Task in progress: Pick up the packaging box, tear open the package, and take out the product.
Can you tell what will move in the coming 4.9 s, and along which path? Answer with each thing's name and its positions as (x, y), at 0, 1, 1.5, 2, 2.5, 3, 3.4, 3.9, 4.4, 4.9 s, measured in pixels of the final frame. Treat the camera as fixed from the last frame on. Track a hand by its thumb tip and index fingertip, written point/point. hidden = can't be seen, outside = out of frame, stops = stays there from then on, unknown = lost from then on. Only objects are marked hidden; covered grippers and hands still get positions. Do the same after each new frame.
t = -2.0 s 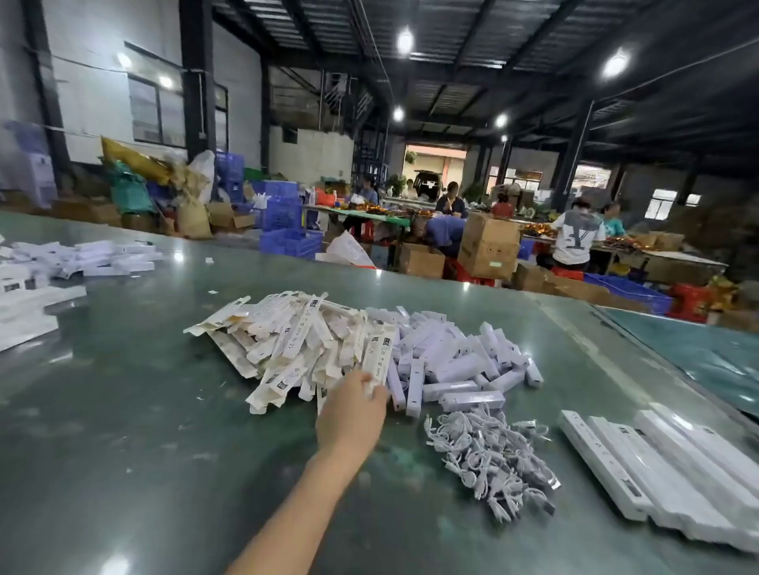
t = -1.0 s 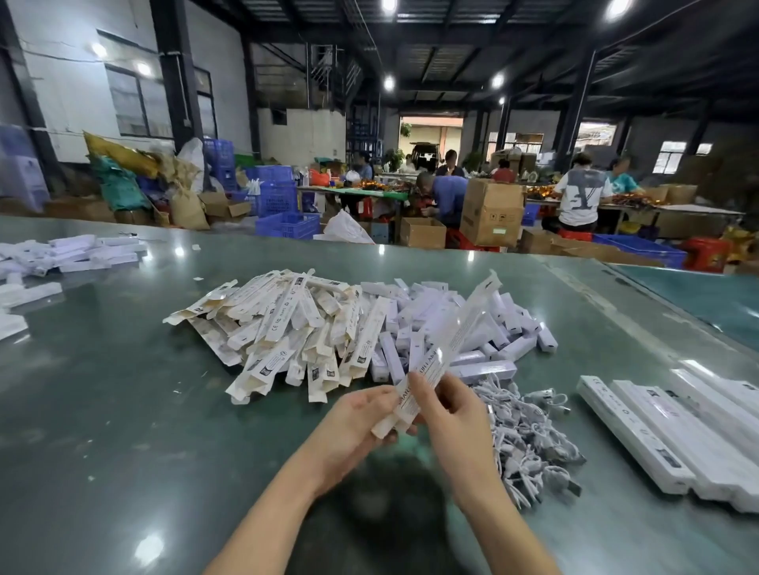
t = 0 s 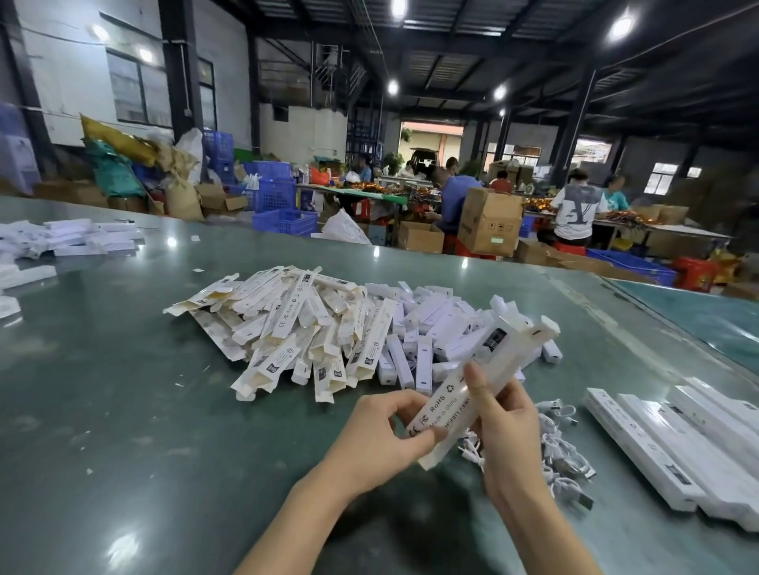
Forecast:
long white packaging box: (477, 382) (395, 352) (386, 340) (387, 335) (393, 337) (410, 336) (396, 363) (346, 350) (334, 350) (370, 351)
white stick-shaped device: (510, 377) (510, 377) (510, 377) (510, 377) (510, 377) (510, 377) (510, 377) (489, 378) (465, 343) (464, 379)
left hand: (443, 427)/(446, 414) (427, 372)/(430, 366) (427, 375)/(408, 346) (424, 373)/(411, 347) (422, 376)/(418, 360) (363, 362)/(373, 325) (361, 370)/(367, 319) (381, 354)/(380, 366) (373, 349)/(364, 364) (392, 353)/(389, 377)
right hand: (468, 368)/(460, 363) (449, 390)/(453, 384) (434, 396)/(444, 384) (443, 391)/(431, 375) (440, 402)/(432, 388) (424, 398)/(471, 336) (430, 400)/(444, 370) (497, 359)/(498, 344) (478, 342)/(471, 349) (414, 386)/(442, 367)

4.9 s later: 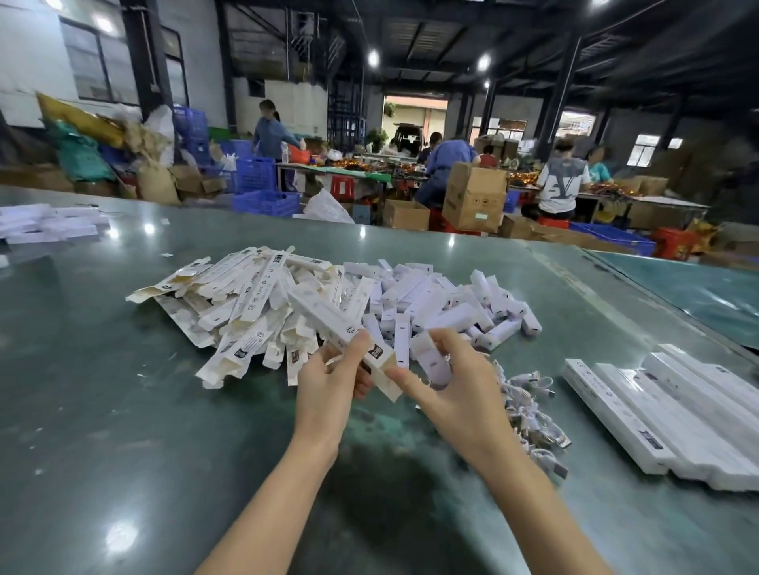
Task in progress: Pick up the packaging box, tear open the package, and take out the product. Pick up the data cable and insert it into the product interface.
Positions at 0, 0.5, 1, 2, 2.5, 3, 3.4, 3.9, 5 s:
long white packaging box: (340, 332) (356, 339) (341, 343) (344, 354) (356, 347) (335, 347) (340, 347) (348, 348) (362, 350)
white stick-shaped device: (429, 358) (456, 356) (471, 350) (458, 359) hidden hidden hidden hidden hidden
coiled white data cable: hidden hidden hidden hidden hidden hidden hidden (514, 390) (404, 371)
left hand: (363, 333)/(362, 358) (375, 338)/(384, 362) (374, 342)/(384, 353) (392, 355)/(400, 351) (397, 352)/(415, 353) (333, 327)/(347, 329) (326, 325)/(336, 320) (327, 325)/(344, 329) (342, 332)/(380, 338)
right hand: (384, 366)/(414, 345) (404, 370)/(433, 343) (431, 345)/(454, 344) (454, 338)/(457, 341) (413, 363)/(392, 386) (425, 344)/(414, 350) (519, 385)/(517, 388) (514, 384)/(515, 381) (414, 367)/(420, 356)

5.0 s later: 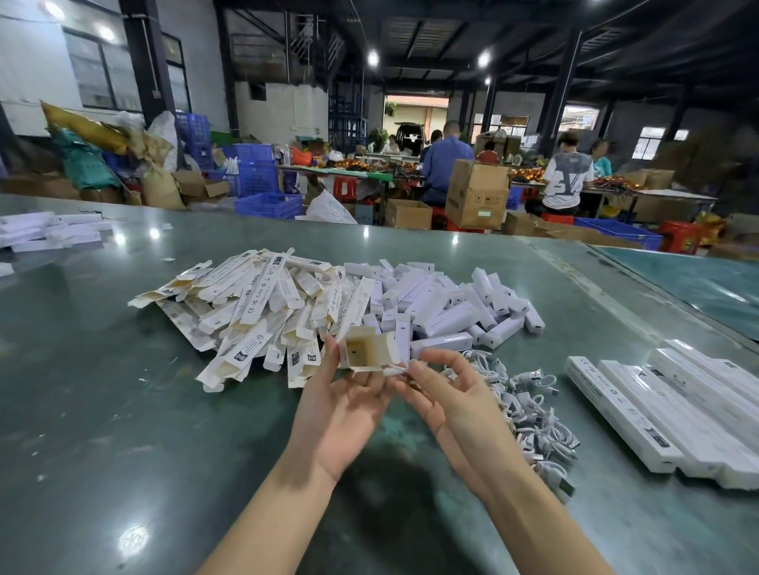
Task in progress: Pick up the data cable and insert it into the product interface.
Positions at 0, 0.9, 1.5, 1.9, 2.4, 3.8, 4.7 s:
long white packaging box: (362, 351) (339, 355) (341, 335) (345, 336) (330, 346) (348, 349) (344, 353)
coiled white data cable: (403, 371) (391, 382) (400, 363) (368, 386) (337, 415) hidden hidden
left hand: (341, 333)/(379, 339) (324, 330)/(343, 335) (304, 322)/(327, 333) (308, 320)/(343, 333) (319, 322)/(322, 322) (350, 337)/(348, 325) (337, 337)/(347, 335)
right hand: (413, 367)/(419, 356) (388, 384)/(385, 377) (410, 369)/(404, 356) (380, 392)/(381, 397) (343, 418)/(337, 431) (412, 370)/(404, 365) (410, 373)/(413, 339)

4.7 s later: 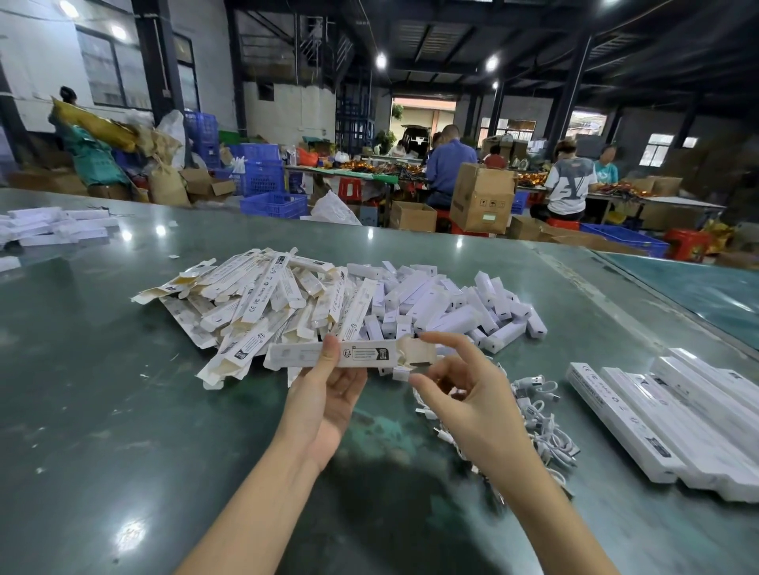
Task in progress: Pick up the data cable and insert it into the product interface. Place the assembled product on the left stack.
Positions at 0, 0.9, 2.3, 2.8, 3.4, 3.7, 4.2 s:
long white packaging box: (344, 353) (347, 354) (334, 370) (250, 454) (193, 455) stops
long white packaging box: (236, 353) (236, 353) (236, 353) (236, 353) (243, 329) (246, 317) (380, 379)
left hand: (337, 338)/(348, 336) (359, 343)/(355, 323) (337, 329)/(346, 334) (286, 378)/(270, 356) (242, 353)/(215, 340) (252, 315)/(233, 322) (365, 420)/(339, 394)
right hand: (409, 375)/(413, 341) (418, 369)/(423, 348) (363, 432)/(359, 407) (365, 419)/(360, 403) (371, 417)/(361, 408) (372, 413)/(362, 404) (391, 374)/(376, 376)

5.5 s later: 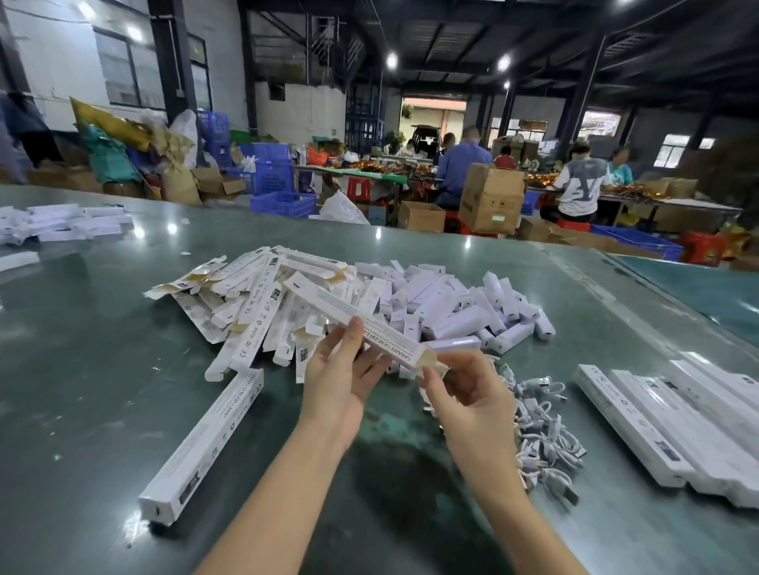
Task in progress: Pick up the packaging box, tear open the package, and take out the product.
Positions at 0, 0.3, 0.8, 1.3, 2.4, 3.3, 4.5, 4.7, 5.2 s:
long white packaging box: (359, 322) (365, 327) (362, 336) (357, 330) (367, 339) (404, 349) (306, 313) (310, 318) (314, 319)
white stick-shaped device: (452, 345) (452, 345) (452, 345) (452, 345) (452, 345) hidden (457, 344) (421, 330) (431, 360)
left hand: (363, 320)/(363, 316) (390, 334)/(387, 328) (395, 345)/(386, 340) (381, 335)/(381, 331) (386, 344)/(390, 343) (354, 357)/(361, 319) (342, 329)/(334, 340) (343, 329)/(335, 336) (350, 328)/(349, 330)
right hand: (423, 368)/(430, 362) (434, 370)/(439, 369) (426, 379)/(426, 374) (416, 368)/(407, 358) (411, 389)/(410, 382) (407, 370)/(440, 305) (399, 353)/(407, 337) (431, 331)/(424, 312) (482, 343)/(458, 379)

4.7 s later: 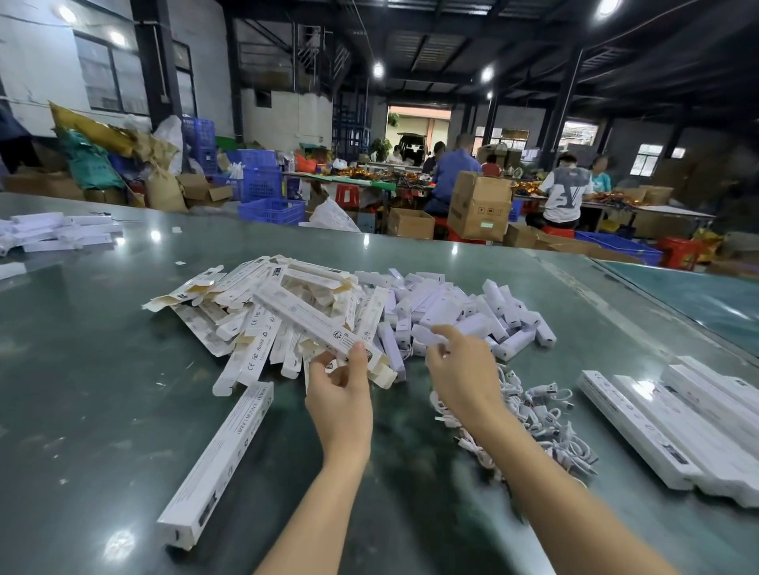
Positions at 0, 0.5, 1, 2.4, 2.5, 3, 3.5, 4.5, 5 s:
long white packaging box: (323, 330) (324, 330) (325, 327) (382, 344) (380, 350) (366, 343) (381, 347) (365, 347) (364, 350)
white stick-shaped device: (429, 339) (444, 370) (444, 369) (457, 378) (455, 369) hidden hidden hidden hidden
left hand: (355, 340)/(346, 348) (362, 339)/(358, 341) (362, 337)/(364, 338) (425, 369)/(425, 353) (418, 359)/(425, 351) (395, 349)/(410, 348) (413, 357)/(421, 361) (389, 342)/(402, 350) (392, 345)/(404, 355)
right hand: (441, 341)/(432, 322) (495, 352)/(473, 389) (493, 358)/(471, 386) (480, 352)/(458, 381) (472, 354)/(468, 364) (434, 377)/(424, 358) (421, 402)/(423, 394) (520, 384)/(512, 380) (493, 371)/(494, 377)

